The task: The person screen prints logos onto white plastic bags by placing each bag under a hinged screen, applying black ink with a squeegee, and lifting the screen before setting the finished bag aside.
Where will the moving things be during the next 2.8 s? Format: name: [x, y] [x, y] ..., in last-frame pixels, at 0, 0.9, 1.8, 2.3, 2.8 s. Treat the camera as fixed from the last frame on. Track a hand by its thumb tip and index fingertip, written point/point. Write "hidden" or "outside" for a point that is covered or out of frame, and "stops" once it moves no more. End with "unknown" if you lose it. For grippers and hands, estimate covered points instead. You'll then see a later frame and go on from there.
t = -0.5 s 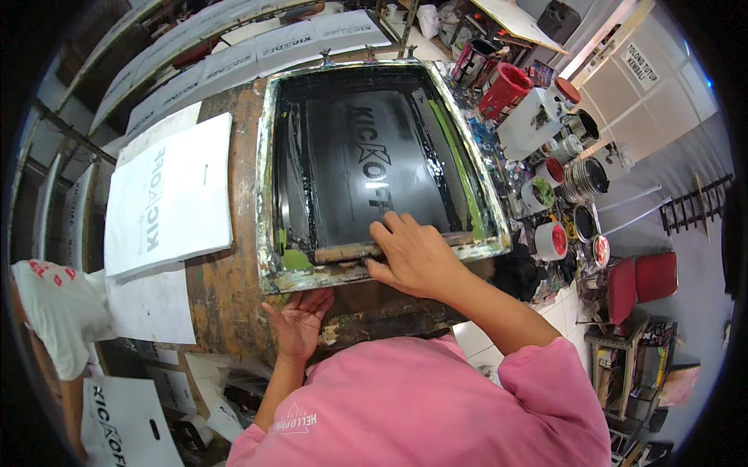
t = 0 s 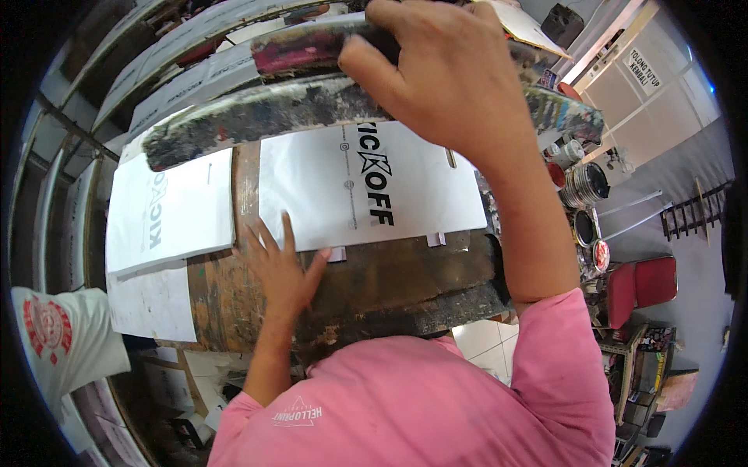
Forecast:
hinged screen printing frame: [368, 103] [287, 71] [364, 172] [372, 174] [374, 182]
wooden-handled squeegee: [392, 44] outside [387, 260] [367, 102] [373, 150]
white plastic bag with KICKOFF logo: [372, 187] [284, 214] [183, 244] stops
left hand: [326, 249]/[277, 213] [199, 277]/[183, 267] [266, 294]/[315, 281] [262, 322]/[307, 297] [259, 317]/[306, 290]
right hand: [358, 48]/[400, 42] [413, 8]/outside [381, 275]/[376, 249] [347, 112]/[355, 102] [355, 161]/[366, 148]

